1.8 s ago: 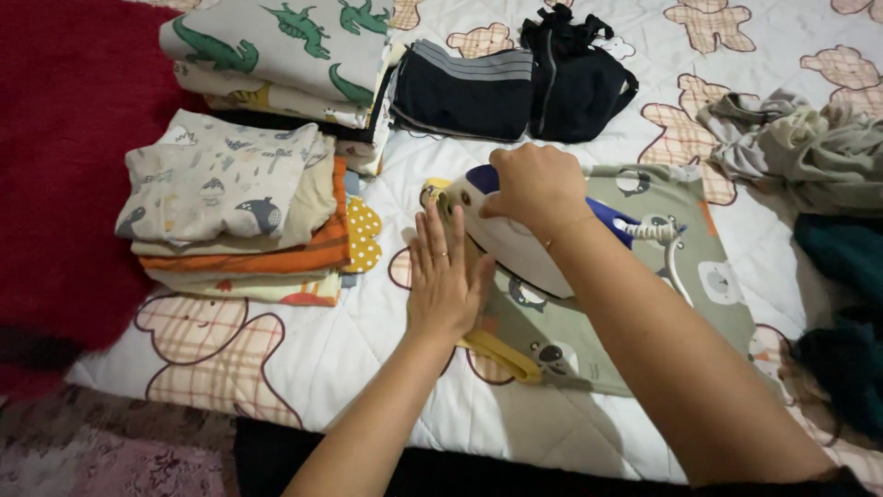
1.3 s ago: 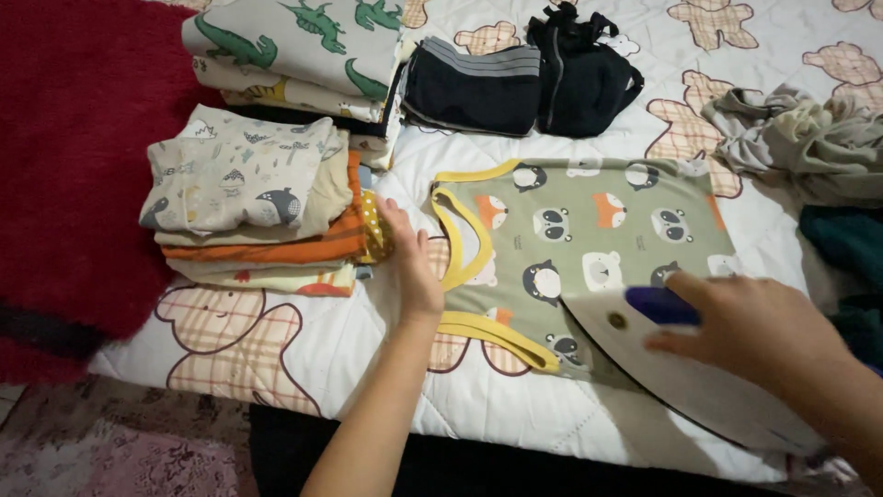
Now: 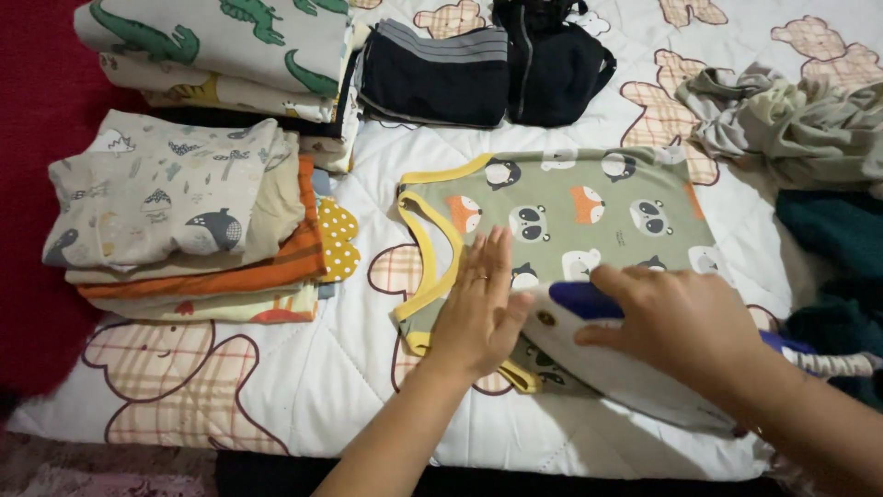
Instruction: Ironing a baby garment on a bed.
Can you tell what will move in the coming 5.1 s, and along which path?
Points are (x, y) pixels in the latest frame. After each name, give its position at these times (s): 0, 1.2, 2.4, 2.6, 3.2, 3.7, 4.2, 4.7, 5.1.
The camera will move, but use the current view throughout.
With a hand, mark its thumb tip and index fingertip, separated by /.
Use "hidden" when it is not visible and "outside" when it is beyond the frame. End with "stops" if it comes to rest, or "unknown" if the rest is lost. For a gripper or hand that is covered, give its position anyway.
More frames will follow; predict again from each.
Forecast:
white and blue clothes iron: (642, 352) (712, 399) (712, 307) (689, 348) (538, 362) (591, 404) (585, 329) (750, 280) (845, 157)
green animal-print baby top with yellow trim: (568, 248) (568, 248) (568, 248) (568, 248) (537, 261) (549, 273) (558, 245) (557, 266) (562, 271)
left hand: (529, 294)/(501, 228) (541, 308)/(511, 249) (526, 303)/(512, 255) (439, 310)/(421, 263) (396, 314)/(378, 325) (415, 302)/(405, 306) (405, 302)/(395, 304) (405, 303)/(390, 292) (543, 419)/(547, 341)
right hand: (579, 338)/(605, 289) (666, 381)/(715, 348) (679, 292)/(714, 251) (671, 350)/(688, 295) (505, 356)/(533, 303) (550, 395)/(587, 349) (529, 312)/(568, 276) (716, 234)/(786, 225) (855, 149)/(866, 152)

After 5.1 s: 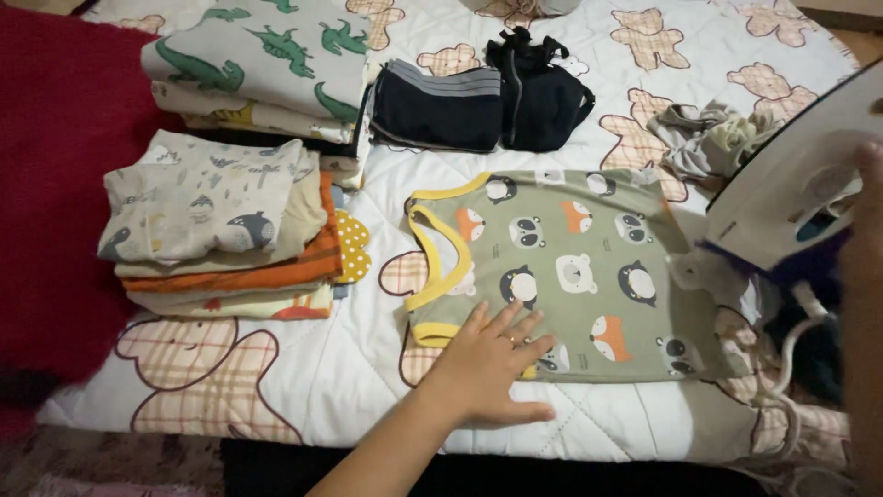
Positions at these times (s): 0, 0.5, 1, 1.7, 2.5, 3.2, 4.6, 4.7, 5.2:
white and blue clothes iron: (803, 179) (808, 204) (806, 206) (794, 201) stops
green animal-print baby top with yellow trim: (563, 273) (565, 270) (570, 272) (566, 270) (566, 312) (574, 317) (555, 310) (553, 311) (567, 349)
green animal-print baby shorts: (697, 138) (697, 138) (697, 138) (697, 138) (697, 138) (697, 138) (697, 130) (696, 130) (584, 26)
left hand: (549, 406)/(551, 337) (521, 370)/(526, 343) (524, 360)/(525, 339) (531, 351)/(523, 339) (524, 389)/(530, 348) (525, 269)/(525, 248) (506, 293)/(499, 274) (507, 294)/(499, 274) (506, 275)/(503, 246)
right hand: (812, 174)/(823, 177) (811, 215)/(840, 205) (794, 236)/(846, 212) (734, 368)/(733, 346) (714, 346)/(715, 311) (630, 264)/(620, 229) (641, 151)/(662, 154) (643, 144)/(659, 151) (716, 19)/outside

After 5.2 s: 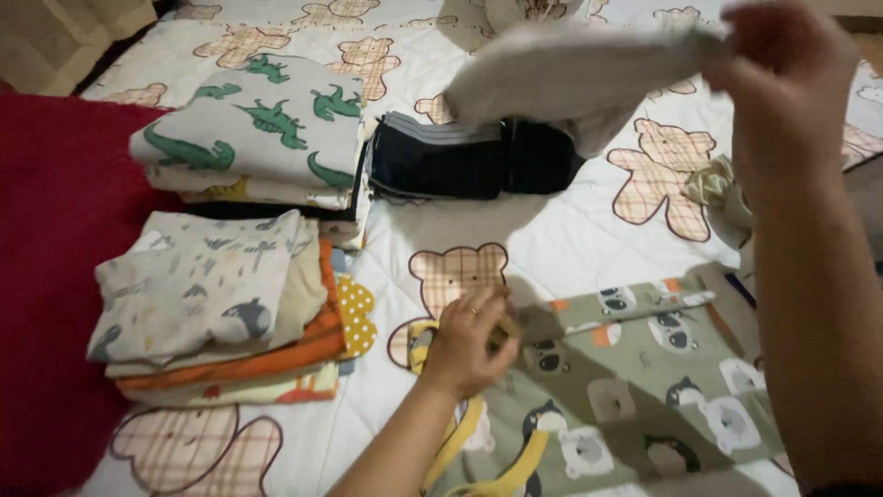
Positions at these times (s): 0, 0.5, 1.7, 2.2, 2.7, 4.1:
green animal-print baby shorts: (573, 80) (570, 318) (687, 358) (737, 485) (681, 456) hidden
left hand: (510, 337)/(505, 306) (604, 335)/(577, 331) (697, 488)/(732, 471) outside (505, 360)/(577, 373) outside
right hand: (714, 72)/(716, 40) (648, 424)/(644, 402) (789, 368)/(772, 364) unknown

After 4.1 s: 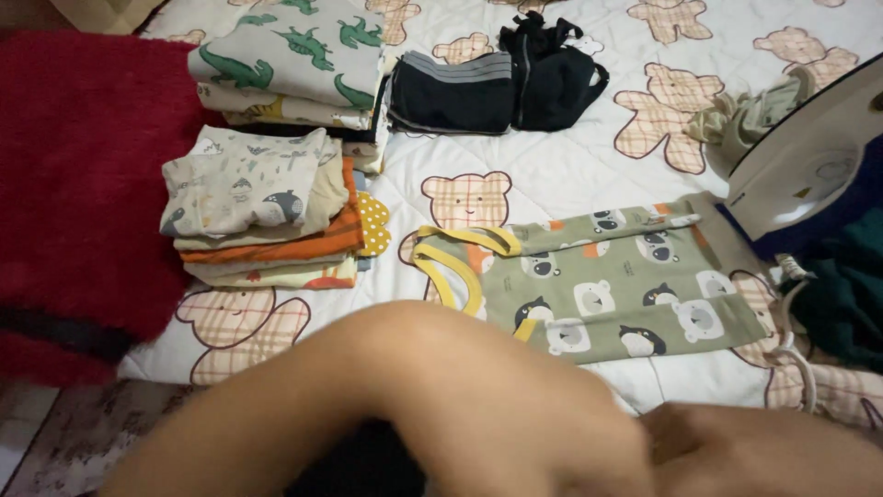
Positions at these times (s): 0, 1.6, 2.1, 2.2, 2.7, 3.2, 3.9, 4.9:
green animal-print baby shorts: hidden (651, 300) (698, 273) (701, 280) (723, 251) (747, 225) (628, 169) (574, 286)
left hand: outside (605, 253)/(599, 120) (611, 192)/(609, 163) (643, 192)/(602, 183) (773, 98)/(759, 101) (872, 80)/(834, 95) (539, 127)/(507, 89) (470, 280)/(468, 246)

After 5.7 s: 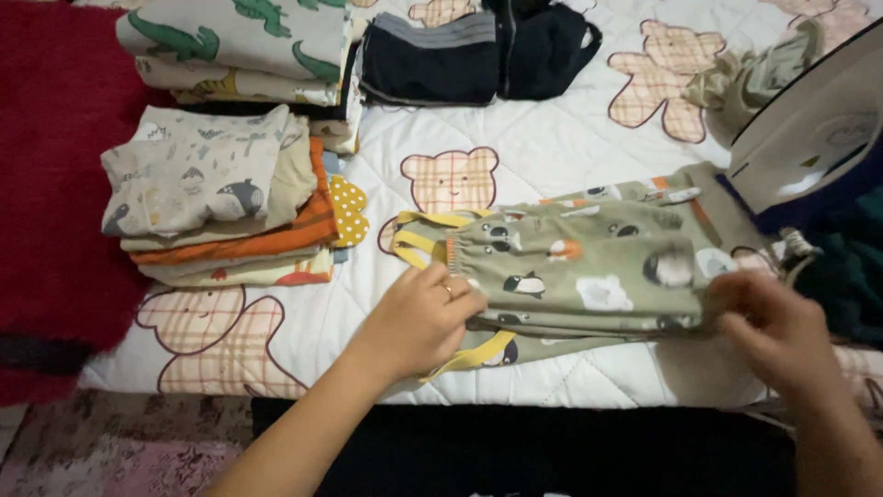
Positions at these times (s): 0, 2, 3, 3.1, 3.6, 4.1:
white and blue clothes iron: (817, 131) (820, 165) (796, 130) (794, 126) (512, 183) (512, 185)
green animal-print baby shorts: (579, 269) (589, 269) (529, 166) (523, 169) (499, 136) (500, 138)
left hand: (460, 320)/(478, 304) (517, 227)/(509, 224) (452, 189)/(436, 157) (445, 190)/(429, 158) (441, 210)/(427, 208) (434, 212)/(425, 216)
right hand: (726, 314)/(715, 286) (850, 195)/(850, 195) unknown

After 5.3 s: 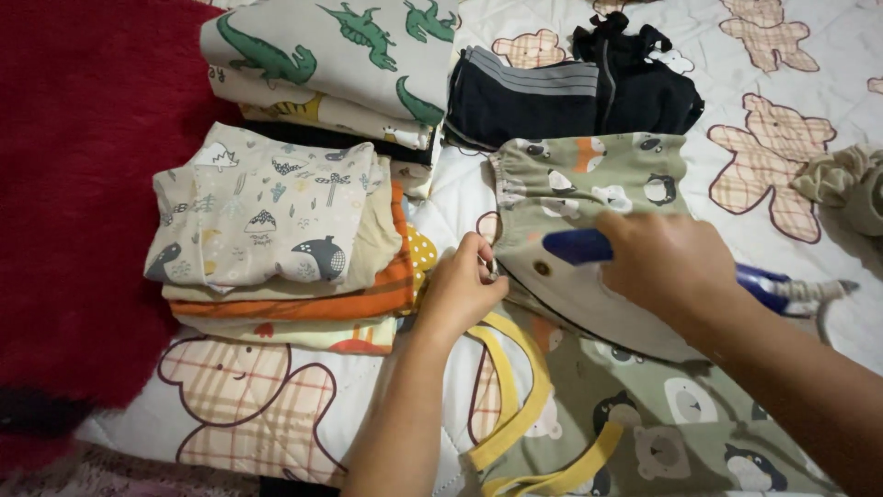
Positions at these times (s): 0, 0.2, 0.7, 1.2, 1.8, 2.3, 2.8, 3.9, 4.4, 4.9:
white and blue clothes iron: (624, 287) (617, 269) (640, 288) (640, 285) (631, 275) (632, 274) (631, 275) (637, 276) (638, 274) (708, 313)
left hand: (505, 280)/(485, 259) (497, 275)/(480, 256) (496, 269)/(472, 249) (489, 265)/(468, 247) (487, 272)/(471, 253) (488, 272)/(473, 253) (488, 272)/(473, 254) (488, 269)/(472, 253) (482, 267)/(468, 253) (497, 269)/(490, 244)
right hand: (616, 267)/(604, 235) (605, 241)/(597, 211) (647, 271)/(621, 242) (646, 259)/(624, 234) (627, 249)/(614, 218) (630, 250)/(616, 220) (626, 251)/(615, 218) (638, 250)/(619, 223) (633, 244)/(629, 220) (717, 280)/(715, 259)

